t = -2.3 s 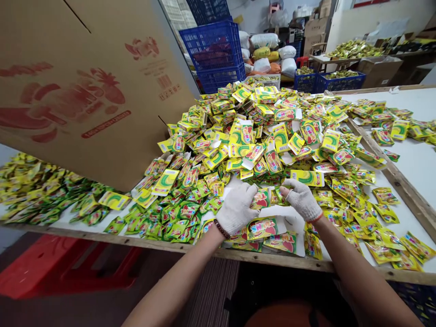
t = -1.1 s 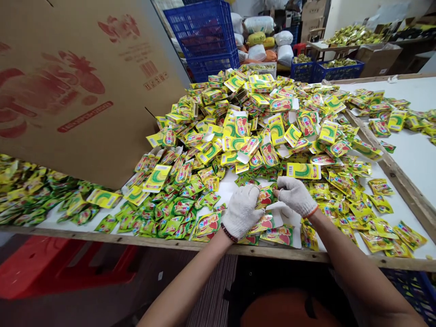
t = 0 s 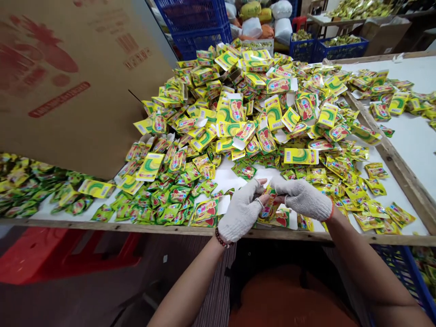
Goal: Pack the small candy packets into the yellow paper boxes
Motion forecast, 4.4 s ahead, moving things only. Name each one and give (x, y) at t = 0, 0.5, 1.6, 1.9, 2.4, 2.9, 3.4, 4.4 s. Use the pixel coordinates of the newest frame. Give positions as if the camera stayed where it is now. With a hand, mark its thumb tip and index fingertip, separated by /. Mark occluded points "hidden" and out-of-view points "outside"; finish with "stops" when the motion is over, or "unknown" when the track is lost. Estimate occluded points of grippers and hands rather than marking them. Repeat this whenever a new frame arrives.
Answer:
yellow paper candy box: (267, 203) (279, 218) (278, 224) (278, 223) hidden hidden hidden hidden
yellow paper candy box: (257, 206) (257, 206) (257, 206) (257, 206) (257, 204) (269, 210) (274, 210) (266, 219)
left hand: (269, 195)/(269, 184) (272, 216)/(274, 211) (273, 216)/(276, 216) (269, 234)/(280, 225) (260, 204)/(258, 192) (268, 200)/(268, 200) (274, 204)/(269, 193) (264, 213)/(262, 199)
right hand: (274, 198)/(277, 201) (289, 208)/(286, 203) (284, 215)/(277, 214) (293, 230)/(277, 221) unknown

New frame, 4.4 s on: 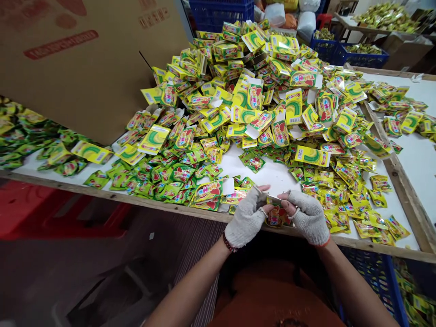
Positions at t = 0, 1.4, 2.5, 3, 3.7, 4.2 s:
yellow paper candy box: (208, 191) (213, 190) (272, 212) (271, 214) (274, 215) hidden
yellow paper candy box: (236, 195) (236, 195) (236, 195) hidden hidden (250, 192)
left hand: (271, 206)/(270, 192) (219, 196)/(219, 173) (270, 205)/(267, 189) (269, 201)/(270, 204) (259, 211)/(266, 199) (251, 201)/(249, 185)
right hand: (282, 203)/(276, 201) (364, 212)/(346, 207) (279, 201)/(272, 201) (277, 205)/(272, 205) (290, 212)/(279, 211) (365, 209)/(340, 210)

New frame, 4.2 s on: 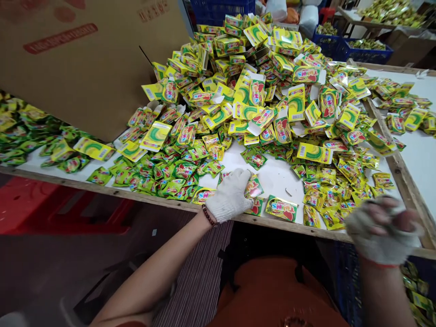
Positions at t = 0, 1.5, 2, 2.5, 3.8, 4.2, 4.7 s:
yellow paper candy box: (253, 188) (276, 210) (277, 211) hidden hidden hidden hidden
yellow paper candy box: (203, 195) (203, 195) (203, 195) (211, 200) (278, 211) (278, 211) hidden
left hand: (253, 197)/(251, 181) (273, 199)/(275, 202) (264, 211)/(273, 199) (212, 197)/(214, 193) (272, 206)/(272, 198) (268, 210)/(278, 208) (281, 205)/(284, 197)
right hand: (370, 205)/(344, 206) (283, 201)/(278, 202) (292, 210)/(281, 203) unknown

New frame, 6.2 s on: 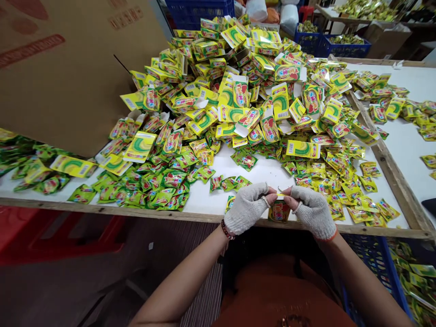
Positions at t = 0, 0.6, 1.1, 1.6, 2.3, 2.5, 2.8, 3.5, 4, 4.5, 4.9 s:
yellow paper candy box: (230, 203) (242, 207) (249, 209) (266, 205) (264, 209) (264, 210) (266, 213) hidden hidden hidden hidden
bunch of small green candy packets: hidden hidden hidden (226, 183) (226, 183) (226, 183) (226, 183) (231, 181) (264, 169) (265, 168) (269, 163)
left hand: (277, 196)/(278, 198) (263, 201)/(271, 193) (251, 207)/(249, 204) (262, 201)/(259, 193) (262, 198)/(262, 198) (260, 200)/(261, 204) (256, 213)/(264, 213) (231, 188)/(233, 183) (268, 168)/(258, 170) (264, 161)/(263, 165) (269, 161)/(265, 164)
right hand: (285, 197)/(280, 198) (301, 203)/(294, 199) (317, 206)/(304, 208) (275, 200)/(275, 191) (269, 197)/(266, 201) (270, 199)/(266, 203) (277, 215)/(263, 211) (281, 203)/(275, 192) (266, 169)/(266, 172) (262, 169)/(260, 164) (267, 166)/(269, 166)

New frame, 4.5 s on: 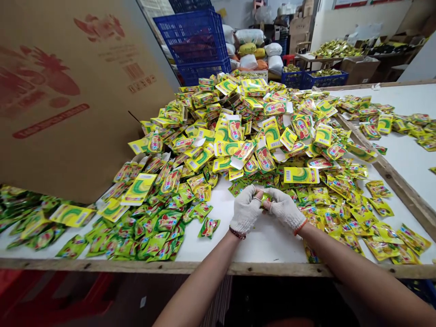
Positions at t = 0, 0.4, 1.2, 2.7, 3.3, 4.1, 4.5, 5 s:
yellow paper candy box: (243, 153) (243, 153) (243, 153) (269, 185) (262, 203) (263, 205) (266, 206) (267, 225)
bunch of small green candy packets: (264, 201) (268, 195) (264, 209) (278, 194) (286, 188) (276, 193) hidden hidden
left hand: (263, 192)/(263, 196) (268, 192)/(264, 195) (198, 193)/(202, 189) (279, 210)/(268, 193) (264, 209)/(258, 198) (264, 211)/(258, 199) (263, 215)/(259, 197) (268, 232)/(267, 215)
right hand: (260, 202)/(259, 195) (266, 197)/(269, 196) (264, 208)/(259, 200) (277, 188)/(271, 181) (286, 184)/(283, 181) (278, 195)/(275, 187) (273, 199)/(270, 199) (272, 221)/(278, 230)

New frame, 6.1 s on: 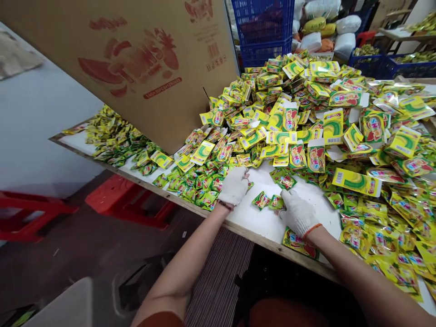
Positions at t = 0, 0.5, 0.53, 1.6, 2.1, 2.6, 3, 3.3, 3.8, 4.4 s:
yellow paper candy box: (298, 155) (298, 155) (298, 155) (298, 155) (298, 155) (298, 155) (296, 160) (296, 186) (302, 197) (303, 194)
bunch of green and yellow candy packets: (277, 203) (295, 197) (297, 196) (306, 193) (307, 199) (316, 190) (323, 186) (328, 185) (318, 195) hidden
left hand: (247, 175)/(250, 174) (262, 167)/(260, 167) (266, 171)/(265, 171) (307, 197)/(305, 193) (307, 193)/(298, 198) (304, 170)/(299, 180) (305, 166)/(293, 155) (297, 192)/(294, 183) (300, 205)/(300, 190) (297, 203)/(301, 185)
right hand: (277, 210)/(282, 201) (294, 205)/(290, 197) (295, 204)/(289, 196) (306, 196)/(308, 197) (308, 195)/(314, 200) (313, 187)/(310, 186) (320, 181)/(317, 179) (327, 177)/(324, 177) (312, 187)/(318, 196) (315, 195)/(312, 198)

